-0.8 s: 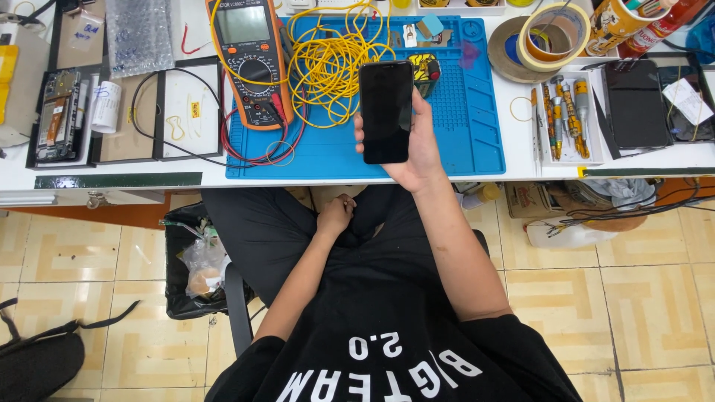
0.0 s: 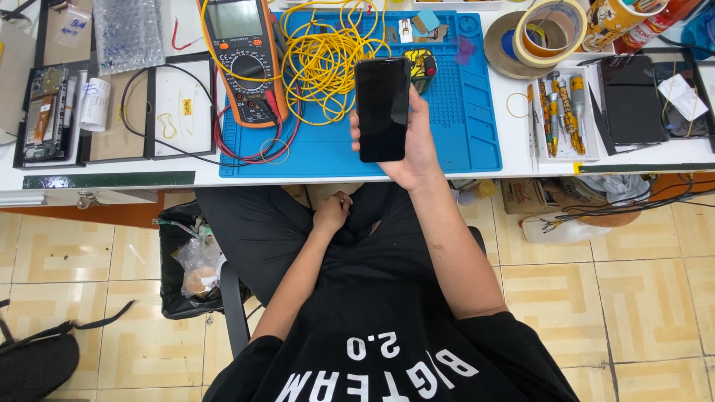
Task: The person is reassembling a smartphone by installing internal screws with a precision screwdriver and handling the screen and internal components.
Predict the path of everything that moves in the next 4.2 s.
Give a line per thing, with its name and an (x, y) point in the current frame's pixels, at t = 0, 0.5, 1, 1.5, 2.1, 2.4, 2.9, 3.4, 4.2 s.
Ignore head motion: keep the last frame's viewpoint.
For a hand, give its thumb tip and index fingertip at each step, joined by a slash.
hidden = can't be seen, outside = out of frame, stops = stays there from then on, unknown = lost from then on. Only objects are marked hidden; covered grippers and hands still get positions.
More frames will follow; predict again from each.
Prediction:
black smartphone: (382, 111) (382, 109) (383, 108) (383, 114) (367, 113) (353, 108) (362, 108) (405, 116) (399, 119)
left hand: (345, 200)/(349, 203) (345, 200)/(349, 203) (346, 201)/(350, 202) (385, 223)/(386, 219) (386, 123)/(375, 88) (378, 121)/(358, 94) (378, 118)/(365, 95) (413, 124)/(412, 108) (414, 125)/(413, 111)
right hand: (412, 84)/(362, 100) (412, 84)/(362, 99) (414, 83)/(364, 96) (388, 137)/(391, 89) (489, 76)/(496, 72) (482, 100)/(486, 99) (490, 88)/(492, 88) (438, 103)/(478, 71) (425, 115)/(461, 124)

